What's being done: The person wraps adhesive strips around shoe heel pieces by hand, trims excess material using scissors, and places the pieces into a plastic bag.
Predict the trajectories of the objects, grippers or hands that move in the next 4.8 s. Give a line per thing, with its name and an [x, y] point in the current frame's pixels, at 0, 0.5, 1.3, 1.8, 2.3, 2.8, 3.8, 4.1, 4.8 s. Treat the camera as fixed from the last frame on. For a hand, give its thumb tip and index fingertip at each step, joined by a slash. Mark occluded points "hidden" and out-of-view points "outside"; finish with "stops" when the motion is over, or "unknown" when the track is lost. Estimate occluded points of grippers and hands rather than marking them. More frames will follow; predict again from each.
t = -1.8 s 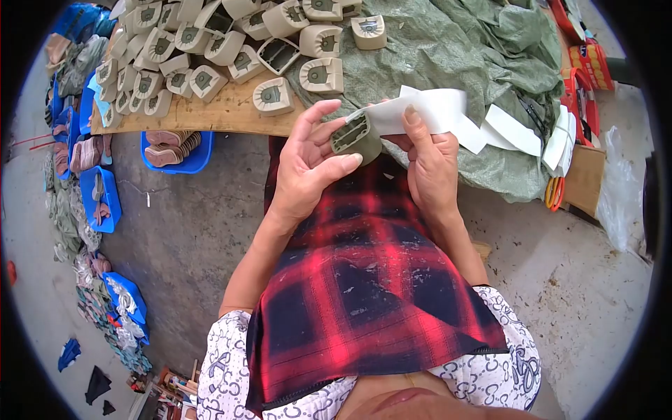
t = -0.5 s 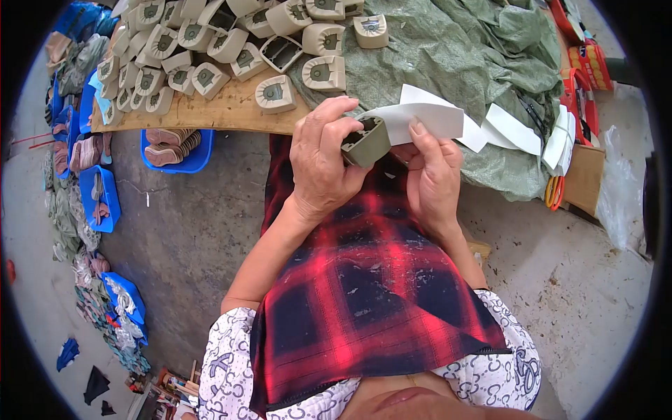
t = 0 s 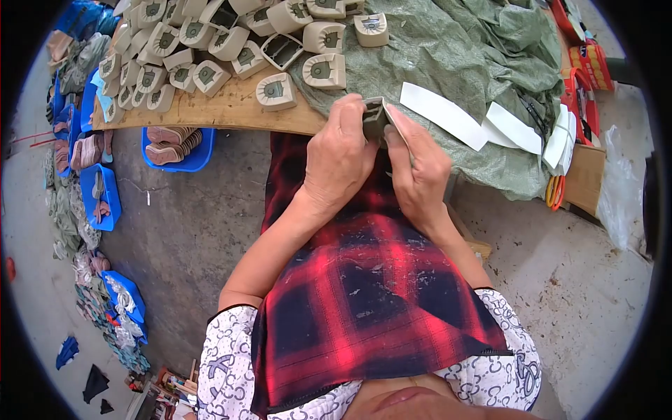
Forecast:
olive plastic shoe heel: [374, 118] [372, 123] [373, 133] [370, 129] [370, 155] [365, 129] [397, 189] [398, 184] [405, 171]
beige adhesive strip with white back: [396, 123] [393, 105] [391, 120] [371, 126] [373, 156] [366, 129] [374, 178] [375, 174] [391, 151]
left hand: [369, 132]/[362, 101] [384, 130]/[364, 95] [375, 137]/[361, 114] [380, 150]/[378, 118] [374, 175]/[384, 142] [375, 146]/[365, 115] [413, 202]/[414, 178] [413, 193]/[406, 199] [413, 191]/[426, 161]
right hand: [391, 135]/[392, 113] [404, 116]/[383, 103] [405, 133]/[394, 122] [411, 125]/[397, 110] [396, 150]/[397, 151] [358, 146]/[377, 104] [383, 228]/[375, 162] [391, 233]/[370, 155] [415, 217]/[392, 138]

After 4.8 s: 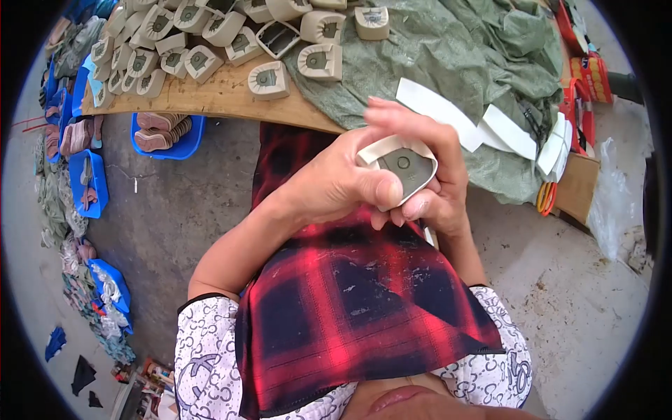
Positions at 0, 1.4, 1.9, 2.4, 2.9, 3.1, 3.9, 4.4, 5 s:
olive plastic shoe heel: [401, 170] [382, 141] [389, 121] [379, 109] [367, 110] [364, 114] [371, 137] [371, 155] [366, 166]
beige adhesive strip with white back: [387, 148] [376, 137] [388, 102] [377, 95] [366, 96] [355, 104] [368, 126] [362, 132] [362, 160]
left hand: [410, 192]/[422, 161] [419, 159]/[415, 118] [391, 128]/[395, 91] [376, 114]/[383, 82] [364, 109]/[369, 84] [373, 116]/[359, 83] [334, 94]/[397, 120] [370, 137]/[389, 133] [383, 194]/[384, 181]
right hand: [410, 220]/[389, 135] [407, 112]/[377, 113] [432, 112]/[394, 87] [428, 100]/[388, 74] [392, 117]/[372, 83] [373, 126]/[365, 90] [362, 157]/[373, 107] [364, 173]/[368, 120] [365, 170]/[345, 152]

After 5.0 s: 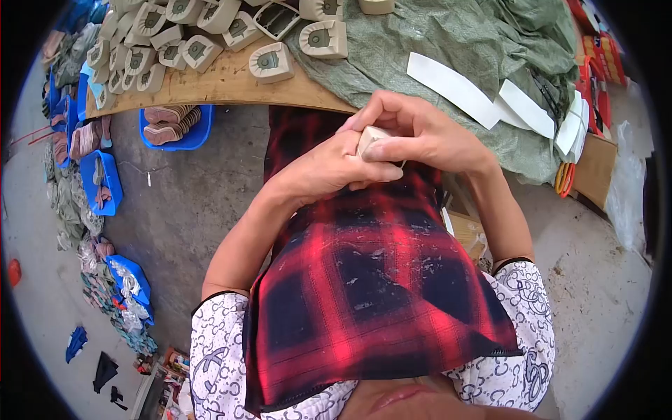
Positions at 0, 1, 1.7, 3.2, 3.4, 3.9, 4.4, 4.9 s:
olive plastic shoe heel: [378, 146] [384, 103] [380, 106] [364, 147] [365, 167] [390, 135] [402, 119] [351, 104]
beige adhesive strip with white back: [373, 140] [376, 82] [374, 83] [358, 126] [377, 149] [406, 124] [415, 102] [331, 89]
orange-handled scissors: [565, 174] [565, 174] [565, 174] [565, 174] [565, 174] [561, 169] [572, 192] [425, 137]
left hand: [397, 175]/[398, 161] [362, 82]/[408, 97] [341, 78]/[399, 100] [315, 128]/[371, 124] [343, 132]/[374, 132] [350, 88]/[408, 115] [354, 89]/[407, 92] [297, 108]/[347, 74]
right hand: [376, 150]/[355, 131] [408, 69]/[368, 80] [381, 102]/[372, 69] [346, 198]/[378, 102] [365, 203]/[367, 118] [569, 174]/[580, 169] [574, 198]/[577, 184] [422, 181]/[433, 110]

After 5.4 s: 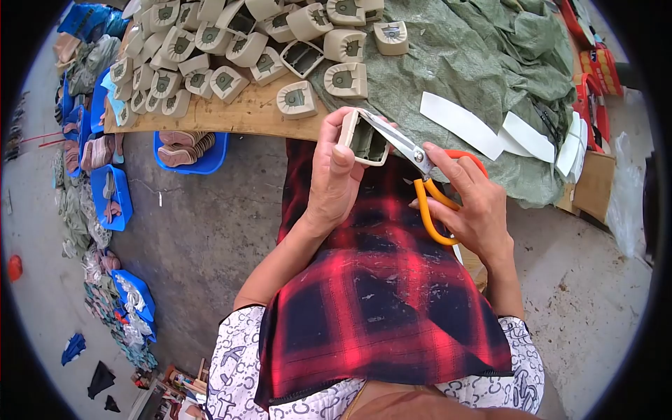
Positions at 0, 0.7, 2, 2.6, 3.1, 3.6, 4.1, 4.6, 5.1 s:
olive plastic shoe heel: [365, 139] [369, 150] [362, 163] [362, 172] [367, 174] [358, 193] [415, 168] [411, 177] [352, 178]
beige adhesive strip with white back: [349, 128] [357, 167] [351, 181] [350, 191] [354, 193] [347, 208] [399, 172] [412, 159] [350, 159]
orange-handled scissors: [425, 168] [427, 172] [453, 186] [459, 194] [457, 193] [488, 185] [563, 209] [568, 195] [568, 195]
left hand: [334, 154]/[358, 109] [328, 130]/[375, 125] [343, 102]/[384, 176] [347, 106]/[383, 184] [354, 113]/[391, 191] [336, 138]/[387, 188] [392, 118]/[439, 152] [393, 132]/[433, 161] [299, 144]/[373, 161]
right hand: [428, 204]/[430, 145] [424, 208]/[429, 153] [464, 207]/[454, 166] [472, 215]/[459, 177] [472, 212]/[457, 177] [467, 203]/[499, 161] [562, 207]/[568, 202] [475, 159]/[448, 149] [368, 182]/[351, 148]

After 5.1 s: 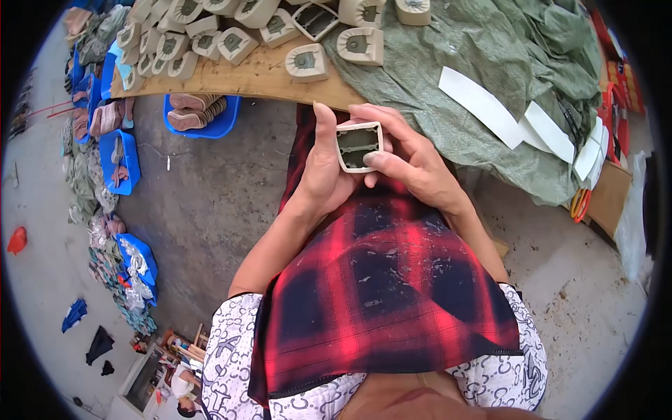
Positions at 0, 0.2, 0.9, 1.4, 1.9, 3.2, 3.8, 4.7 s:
olive plastic shoe heel: [359, 147] [352, 144] [256, 76] [249, 79] [311, 122] hidden hidden hidden
beige adhesive strip with white back: [358, 127] [343, 125] [262, 74] [244, 70] [298, 125] hidden hidden hidden
left hand: [303, 106]/[384, 132] [292, 111]/[370, 115] [278, 85]/[253, 54] [269, 88]/[227, 48] [328, 140]/[272, 70] unknown
right hand: [376, 153]/[361, 115] [381, 140]/[371, 98] [413, 137]/[401, 120] [410, 131]/[398, 119] [352, 98]/[334, 102] [553, 380]/[561, 402] [497, 398]/[484, 402] [574, 162]/[577, 144]

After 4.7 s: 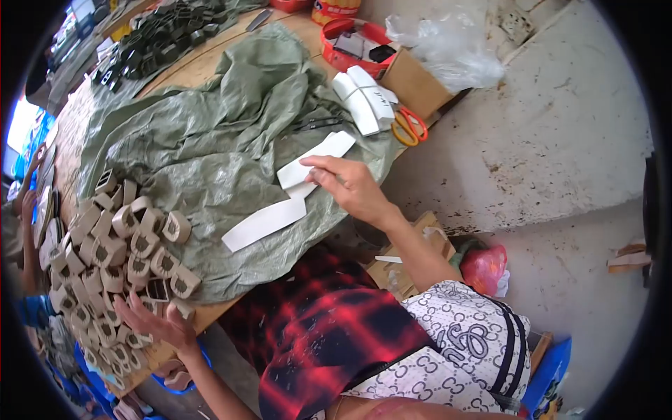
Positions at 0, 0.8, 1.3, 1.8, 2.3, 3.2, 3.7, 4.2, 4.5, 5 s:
clear plastic bag: [449, 50] [451, 38] outside [109, 267] [161, 388] [229, 393] [250, 418] outside outside [257, 397]
left hand: [174, 305]/[128, 292] [159, 305]/[119, 295] [262, 266]/[165, 164] [118, 366]/[92, 357] outside/[159, 408] outside outside outside outside outside
right hand: [317, 174]/[306, 160] [491, 27]/[497, 25] outside [201, 29]/[192, 27] [126, 330]/[99, 319] [194, 347]/[192, 339] [194, 336]/[202, 341] [267, 409]/[261, 415] [298, 385]/[264, 388] [273, 380]/[254, 386]

